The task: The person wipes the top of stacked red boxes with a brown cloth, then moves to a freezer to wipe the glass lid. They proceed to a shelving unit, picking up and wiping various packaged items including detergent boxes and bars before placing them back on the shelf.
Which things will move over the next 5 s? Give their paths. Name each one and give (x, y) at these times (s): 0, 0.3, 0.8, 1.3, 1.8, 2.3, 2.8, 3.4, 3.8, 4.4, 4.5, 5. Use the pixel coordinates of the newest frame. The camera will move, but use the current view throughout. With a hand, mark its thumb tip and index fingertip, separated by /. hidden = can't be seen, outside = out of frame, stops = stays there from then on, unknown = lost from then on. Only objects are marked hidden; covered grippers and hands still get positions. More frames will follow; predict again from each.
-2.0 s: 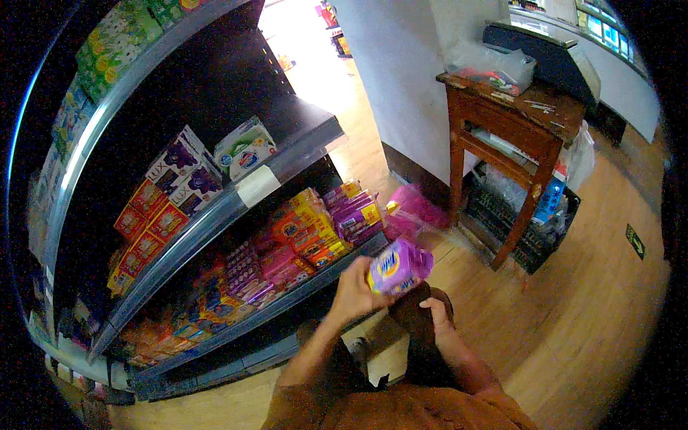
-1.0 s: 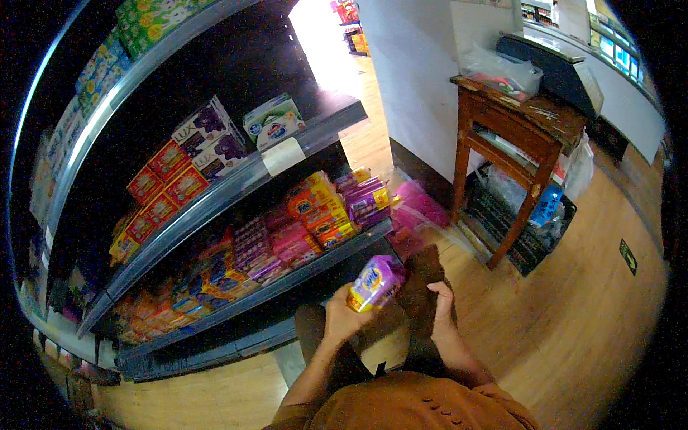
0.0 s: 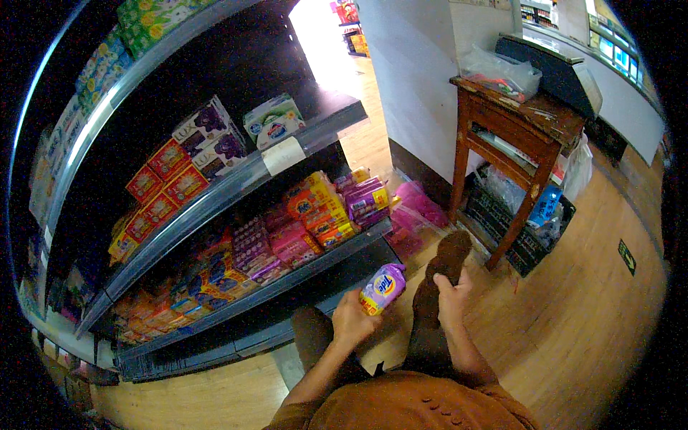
purple Tide soap bar pack: (382, 289) (396, 282) (391, 298) (411, 316) (395, 307) (388, 298) (391, 305) (394, 316) (394, 320) (382, 304) (381, 302) (386, 303)
brown cloth: (445, 267) (379, 288) (438, 255) (402, 280) (452, 275) (423, 270) (435, 270) (440, 271) (431, 277) (441, 274) (437, 274) (429, 282)
left hand: (381, 312)/(362, 293) (381, 314)/(369, 290) (382, 322)/(370, 294) (392, 341)/(393, 309) (383, 332)/(379, 303) (385, 324)/(373, 298) (387, 326)/(372, 300) (379, 339)/(379, 307) (376, 337)/(382, 315) (369, 323)/(369, 303) (372, 323)/(369, 300) (384, 326)/(374, 304)
right hand: (435, 278)/(441, 263) (386, 310)/(388, 288) (442, 271)/(447, 252) (427, 286)/(417, 290) (475, 271)/(453, 248) (429, 283)/(423, 268) (438, 277)/(439, 258) (445, 275)/(442, 261) (434, 295)/(429, 271) (448, 285)/(445, 262) (443, 281)/(440, 263) (431, 285)/(431, 266)

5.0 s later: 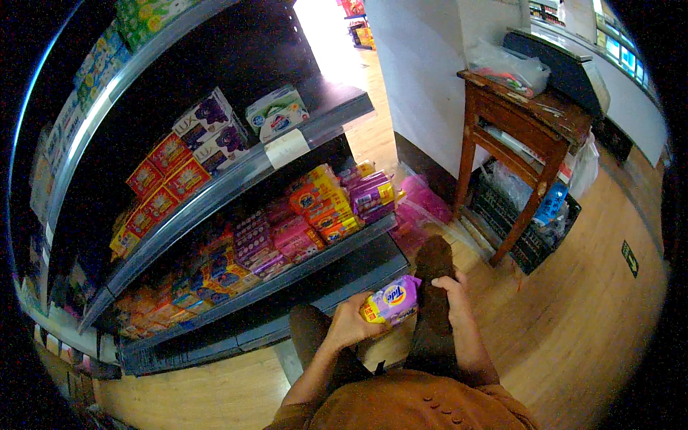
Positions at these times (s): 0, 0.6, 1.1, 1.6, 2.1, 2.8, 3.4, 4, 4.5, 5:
purple Tide soap bar pack: (390, 301) (385, 306) (392, 317) (378, 297) (378, 297) (386, 304) (383, 301) (389, 317) (381, 308) (392, 316)
brown cloth: (434, 279) (449, 269) (430, 276) (435, 276) (428, 276) (433, 280) (449, 267) (427, 276) (441, 270) (426, 276)
left hand: (387, 324)/(377, 301) (380, 326)/(369, 301) (377, 336)/(380, 311) (372, 315)/(366, 297) (374, 318)/(368, 297) (381, 324)/(373, 303) (379, 324)/(372, 302) (375, 333)/(379, 311) (370, 326)/(370, 308) (375, 333)/(383, 311)
right hand: (435, 282)/(436, 264) (455, 273)/(450, 256) (435, 294)/(430, 270) (440, 289)/(437, 264) (432, 285)/(431, 268) (434, 281)/(435, 264) (451, 273)/(452, 257) (432, 296)/(428, 271) (445, 280)/(445, 260) (428, 294)/(426, 274)

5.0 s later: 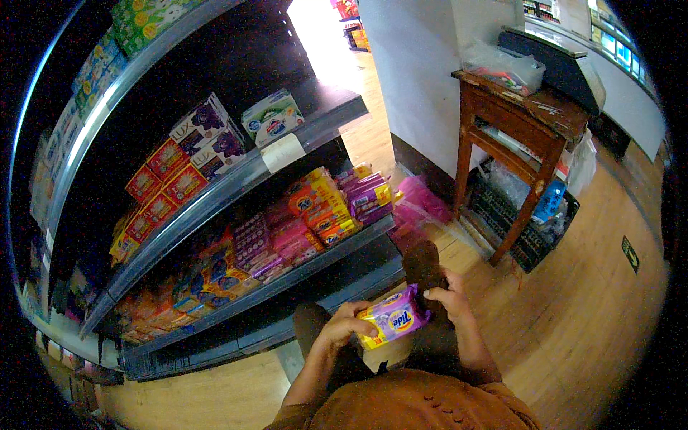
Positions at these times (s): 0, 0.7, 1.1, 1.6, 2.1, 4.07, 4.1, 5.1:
purple Tide soap bar pack: (391, 317) (380, 300) (385, 299) (391, 303) (393, 308) (397, 326) (396, 324) (389, 316)
brown cloth: (425, 276) (440, 275) (424, 278) (433, 280) (433, 281) (426, 273) (424, 274) (432, 281)
left hand: (374, 334)/(382, 312) (369, 321)/(370, 300) (380, 323)/(375, 296) (386, 329)/(377, 298) (391, 329)/(380, 302) (374, 342)/(390, 315) (373, 341)/(389, 316) (367, 332)/(379, 314)
right hand: (427, 295)/(425, 274) (441, 283)/(442, 265) (424, 291)/(424, 273) (432, 289)/(431, 271) (435, 286)/(436, 265) (434, 287)/(431, 267) (432, 289)/(429, 269) (439, 293)/(433, 268)

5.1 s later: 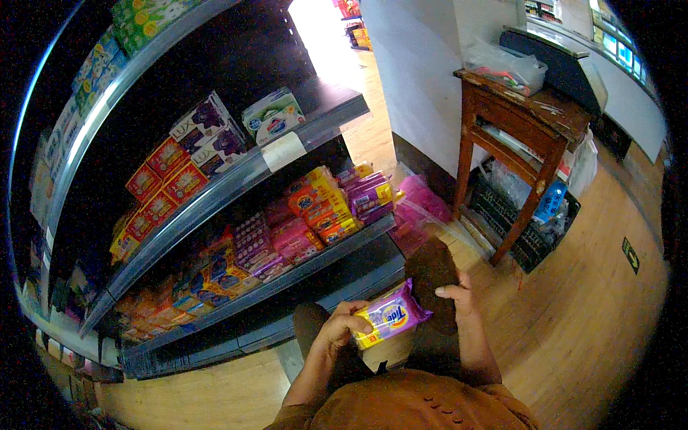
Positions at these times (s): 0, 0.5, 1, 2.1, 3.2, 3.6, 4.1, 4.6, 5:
purple Tide soap bar pack: (389, 315) (389, 314) (379, 310) (386, 311) (369, 303) (390, 316) (382, 309) (366, 292) (385, 297)
brown cloth: (432, 281) (436, 280) (451, 276) (428, 282) (443, 276) (425, 280) (429, 285) (444, 280) (431, 281)
left hand: (367, 331)/(379, 314) (367, 330)/(378, 312) (359, 327)/(371, 309) (363, 325)/(377, 309) (347, 322)/(362, 302) (364, 332)/(382, 312) (358, 323)/(371, 305) (350, 310)/(359, 297) (379, 321)/(375, 297)
right hand: (439, 292)/(433, 267) (445, 294)/(438, 265) (464, 280)/(457, 255) (432, 304)/(427, 281) (453, 284)/(446, 261) (430, 300)/(427, 276) (434, 304)/(429, 279) (451, 293)/(445, 266) (435, 295)/(433, 272)

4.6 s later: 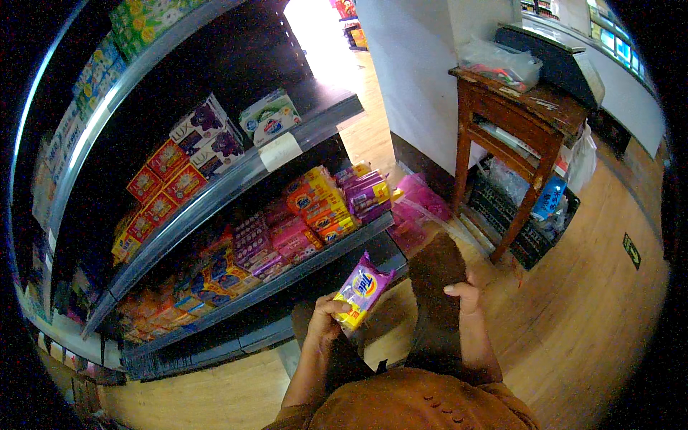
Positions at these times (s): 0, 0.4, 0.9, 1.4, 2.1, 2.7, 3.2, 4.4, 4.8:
purple Tide soap bar pack: (360, 291) (379, 296) (386, 313) (386, 313) (374, 304) (375, 296) (379, 290) (380, 296) (376, 298)
brown cloth: (437, 277) (425, 279) (423, 276) (427, 278) (427, 275) (428, 275) (403, 321) (403, 324) (415, 289)
left hand: (344, 310)/(353, 297) (374, 320)/(369, 296) (379, 334)/(377, 306) (378, 333)/(376, 307) (369, 321)/(362, 302) (368, 321)/(363, 294) (379, 316)/(367, 287) (375, 322)/(365, 291) (374, 323)/(364, 294)
right hand: (444, 290)/(438, 263) (429, 293)/(426, 270) (427, 292)/(423, 270) (431, 292)/(428, 266) (436, 284)/(432, 263) (436, 277)/(429, 264) (407, 293)/(398, 292) (409, 286)/(394, 288) (426, 277)/(411, 275)

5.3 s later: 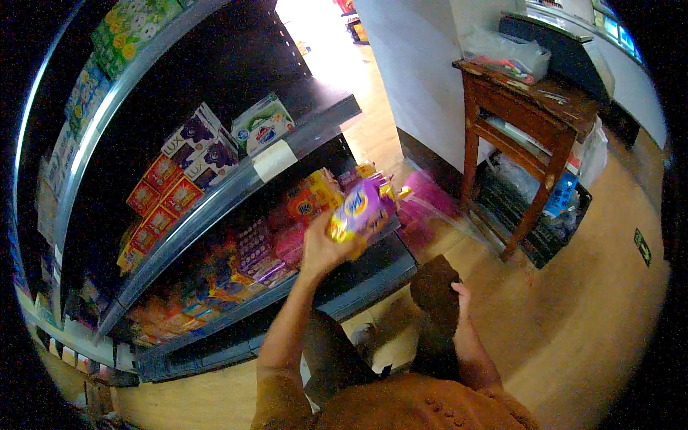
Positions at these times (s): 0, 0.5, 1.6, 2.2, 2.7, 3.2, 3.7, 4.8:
purple Tide soap bar pack: (358, 212) (363, 155) (358, 170) stops
brown cloth: (435, 288) (427, 293) (418, 295) (403, 299) (391, 293) (386, 299) (390, 304) (385, 250)
left hand: (357, 239)/(341, 217) (363, 168)/(347, 160) (354, 194)/(351, 183) (330, 366)/(327, 363) (352, 369)/(325, 353) (354, 386)/(334, 357) (351, 375)/(343, 347) (362, 360)/(350, 359)
right hand: (454, 283)/(438, 272) (445, 297)/(435, 292) (431, 293)/(424, 295) (410, 295)/(404, 284) (396, 287)/(390, 284) (392, 296)/(383, 292) (394, 299)/(385, 295) (401, 255)/(394, 234)

